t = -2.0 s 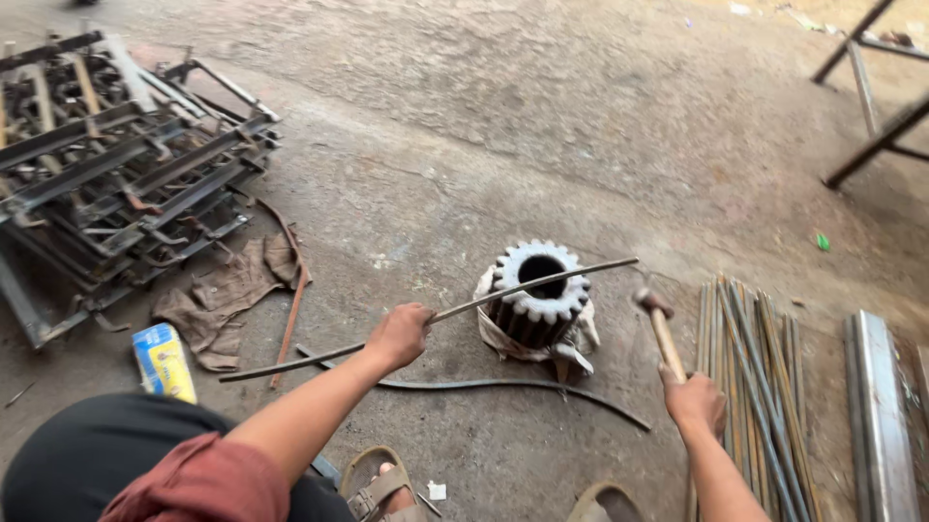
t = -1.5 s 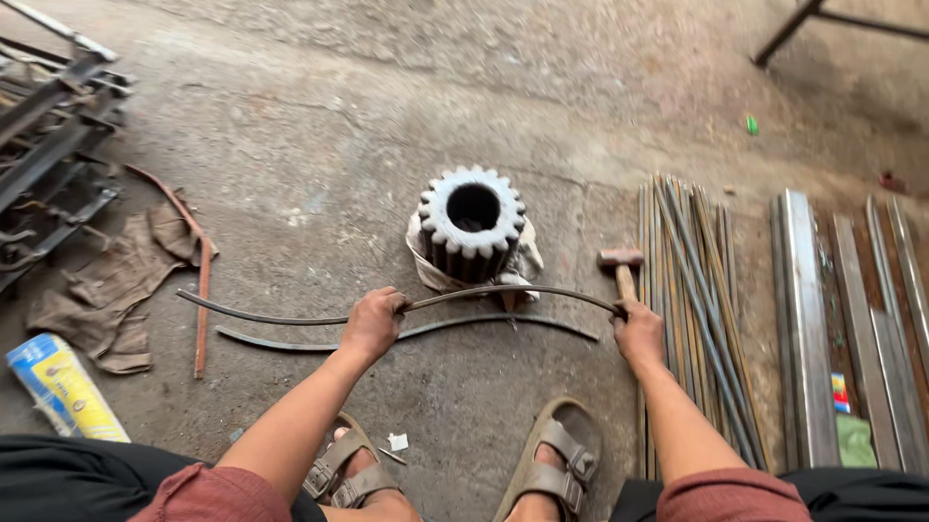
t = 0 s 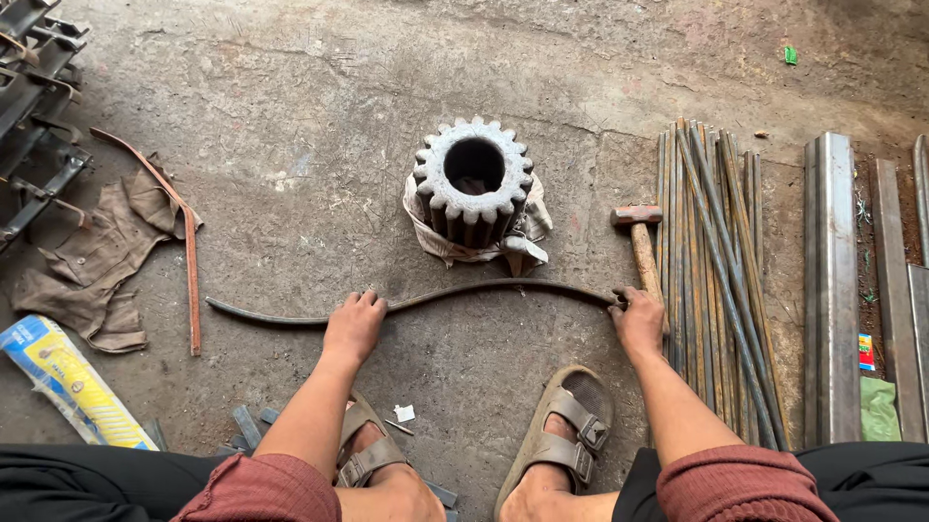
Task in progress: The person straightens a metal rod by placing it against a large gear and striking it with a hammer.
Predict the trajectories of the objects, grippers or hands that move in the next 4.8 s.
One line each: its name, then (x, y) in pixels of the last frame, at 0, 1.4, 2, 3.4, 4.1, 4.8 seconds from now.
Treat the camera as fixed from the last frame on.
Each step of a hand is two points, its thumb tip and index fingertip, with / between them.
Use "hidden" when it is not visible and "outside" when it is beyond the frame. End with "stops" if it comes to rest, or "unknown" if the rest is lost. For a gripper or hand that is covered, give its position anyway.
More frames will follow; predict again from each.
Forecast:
wooden-handled hammer: (643, 258) (643, 258) (643, 258) (638, 269) (600, 160) (539, 165)
S-curved metal rod: (406, 303) (439, 304) (422, 315) (341, 275) (363, 294) (358, 305)
left hand: (372, 318)/(379, 309) (389, 323)/(390, 315) (391, 330)/(391, 322) (382, 237)/(371, 244) (380, 289)/(371, 285) (381, 291)/(379, 283)
right hand: (612, 309)/(619, 289) (613, 308)/(621, 297) (596, 315)/(603, 297) (634, 312)/(673, 300) (596, 191)/(587, 216) (541, 204)/(559, 209)

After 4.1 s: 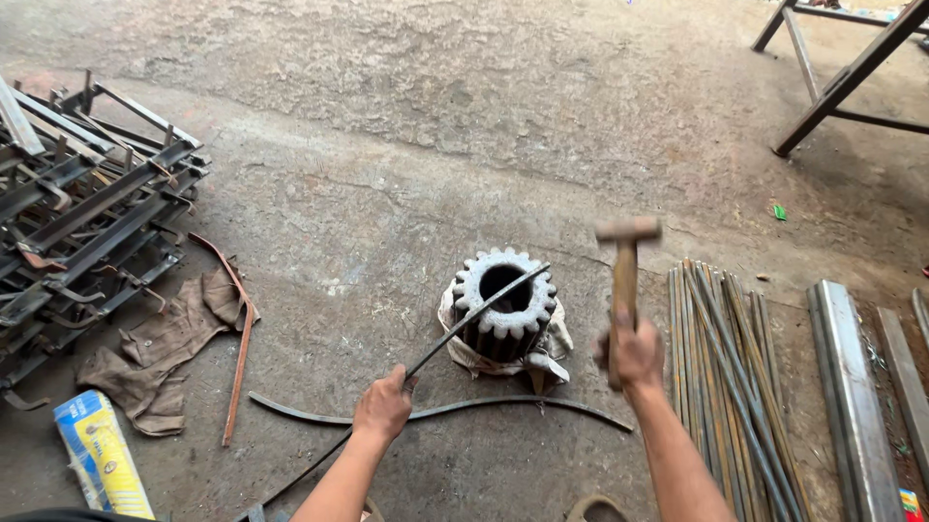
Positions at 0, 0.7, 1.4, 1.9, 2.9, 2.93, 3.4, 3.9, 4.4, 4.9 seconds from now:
wooden-handled hammer: (624, 283) (567, 282) (658, 376) (656, 390) stops
S-curved metal rod: (395, 386) (389, 397) (415, 320) (304, 250) (416, 407) (417, 406) (427, 405) (422, 400) (436, 400) (452, 400)
left hand: (411, 383)/(403, 379) (414, 385)/(412, 376) (443, 314)/(440, 316) (360, 266)/(376, 279) (378, 400)/(389, 419) (377, 400)/(388, 419) (376, 399)/(374, 414) (371, 405)/(378, 400) (376, 406)/(382, 402) (378, 411)/(384, 407)
right hand: (623, 311)/(614, 332) (573, 318)/(588, 324) (638, 387)/(660, 375) (511, 430)/(500, 399) (560, 401)/(567, 387) (561, 402)/(567, 389) (581, 414)/(587, 398) (627, 416)/(624, 414) (632, 419)/(632, 418) (631, 425)/(640, 419)

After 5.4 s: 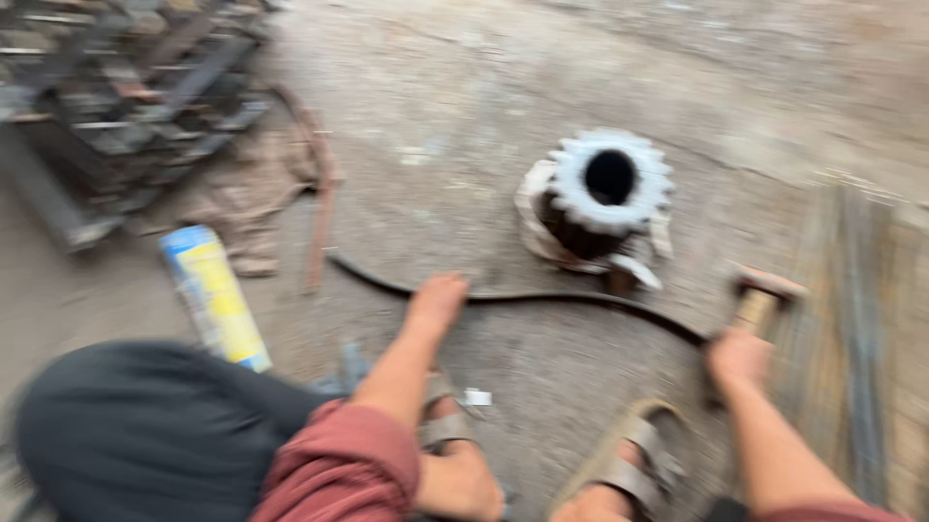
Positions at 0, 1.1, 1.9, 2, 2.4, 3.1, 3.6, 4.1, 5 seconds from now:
wooden-handled hammer: (753, 319) (753, 319) (753, 319) (753, 319) (753, 319) (753, 319) (753, 319) (750, 324) (683, 238)
S-curved metal rod: (512, 297) (522, 291) (522, 295) (522, 294) (524, 293) (528, 291) (556, 262) (639, 214) (647, 208)
left hand: (457, 292)/(460, 290) (475, 295)/(481, 288) (474, 298)/(478, 290) (474, 298)/(478, 290) (477, 297)/(481, 289) (508, 307)/(524, 297) (467, 270)/(467, 263) (534, 251)/(538, 244) (550, 246)/(552, 242)
right hand: (727, 331)/(732, 340) (715, 351)/(728, 340) (712, 343)/(737, 338) (713, 342)/(736, 337) (717, 344)/(735, 334) (717, 348)/(730, 332) (774, 306)/(794, 312) (725, 338)/(751, 338) (667, 268)/(672, 269)

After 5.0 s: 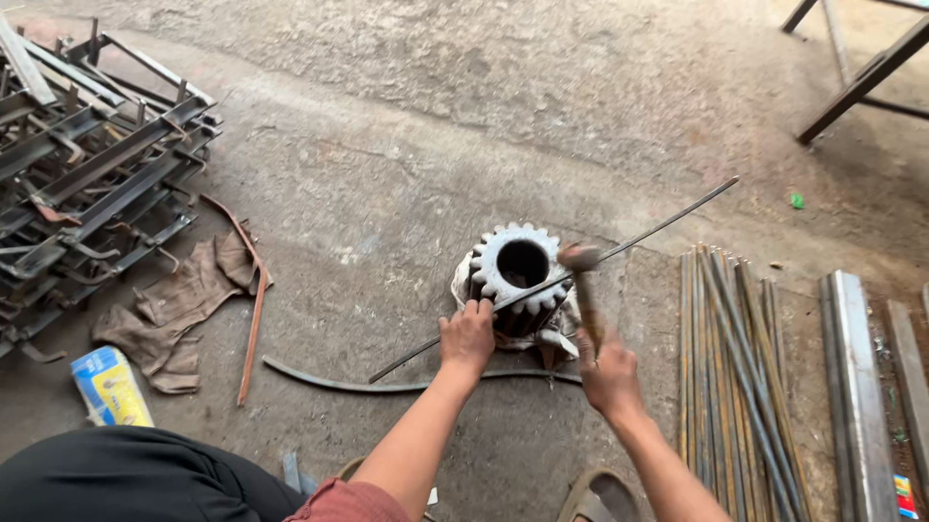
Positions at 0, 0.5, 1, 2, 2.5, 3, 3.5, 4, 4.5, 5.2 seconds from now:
wooden-handled hammer: (586, 302) (657, 378) (650, 373) stops
S-curved metal rod: (559, 280) (550, 288) (485, 346) (445, 365) (464, 366) (463, 367) (463, 367) (455, 368) (437, 364) (454, 370)
left hand: (482, 320)/(483, 316) (508, 331)/(503, 327) (442, 357)/(445, 349) (374, 377)/(383, 372) (396, 379)/(396, 376) (396, 377)/(398, 371) (395, 376)/(398, 368) (388, 376)/(391, 373) (392, 371)/(395, 367) (412, 372)/(412, 370)
right hand: (582, 329)/(588, 330) (656, 397)/(685, 389) (669, 357)/(681, 337) (635, 390)/(630, 379) (637, 387)/(636, 382) (643, 378)/(646, 389) (635, 392)/(645, 381) (628, 387)/(636, 382) (637, 391)/(635, 383) (630, 398)/(637, 385)

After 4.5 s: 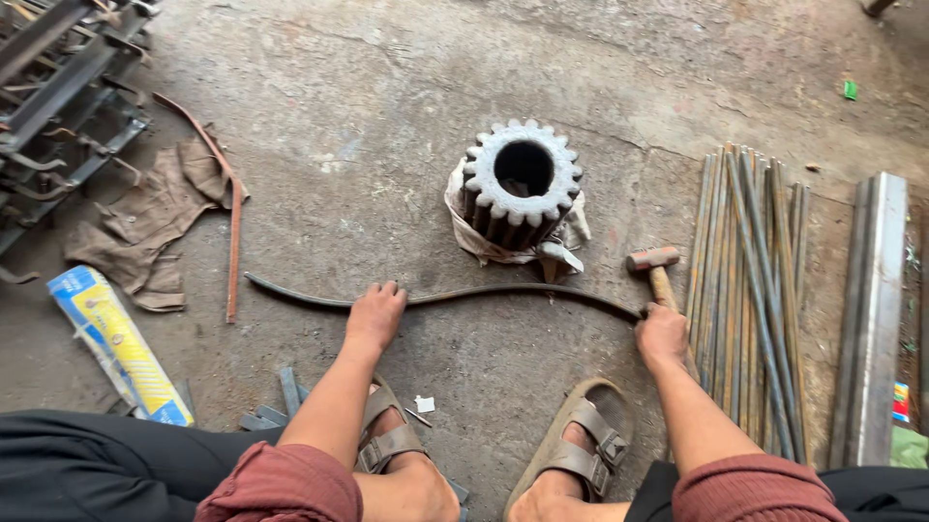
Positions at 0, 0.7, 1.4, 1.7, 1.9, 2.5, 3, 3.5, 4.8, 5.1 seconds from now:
S-curved metal rod: (441, 296) (459, 301) (464, 300) (463, 305) (452, 302) (436, 296) (452, 305) (437, 268) (435, 297) (438, 298)
left hand: (394, 306)/(397, 301) (415, 306)/(415, 303) (416, 308)/(421, 308) (420, 308)/(422, 308) (415, 304)/(417, 304) (315, 265)/(314, 261) (428, 314)/(432, 307) (451, 266)/(453, 257) (407, 295)/(411, 307) (407, 296)/(413, 309)
right hand: (650, 318)/(648, 309) (642, 324)/(649, 311) (643, 329)/(656, 315) (647, 328)/(654, 318) (644, 325)/(648, 314) (680, 321)/(689, 306) (626, 334)/(647, 321) (720, 241)/(720, 254) (582, 295)/(583, 280) (584, 301)/(585, 285)

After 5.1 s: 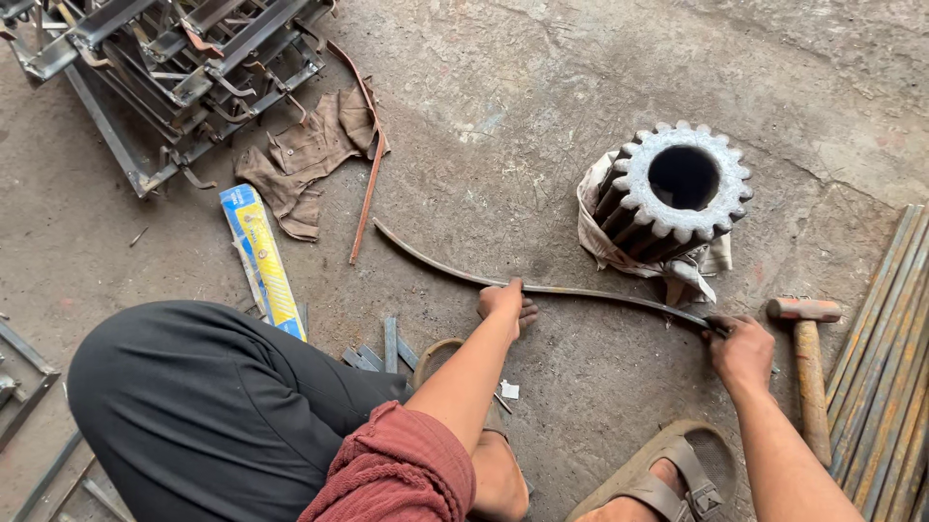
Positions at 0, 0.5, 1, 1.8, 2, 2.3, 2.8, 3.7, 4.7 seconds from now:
S-curved metal rod: (546, 289) (550, 285) (573, 293) (569, 289) (560, 289) (559, 288) (563, 286) (554, 287) (555, 286)
left hand: (517, 278)/(519, 293) (507, 289)/(511, 270) (501, 283)/(506, 283) stops
right hand: (708, 333)/(713, 316) (772, 371)/(784, 356) (768, 371)/(787, 357) (771, 359)/(788, 353) (771, 359)/(784, 352) (769, 359)/(783, 351) (770, 358)/(784, 350) (773, 365)/(786, 355) (770, 367)/(781, 359)

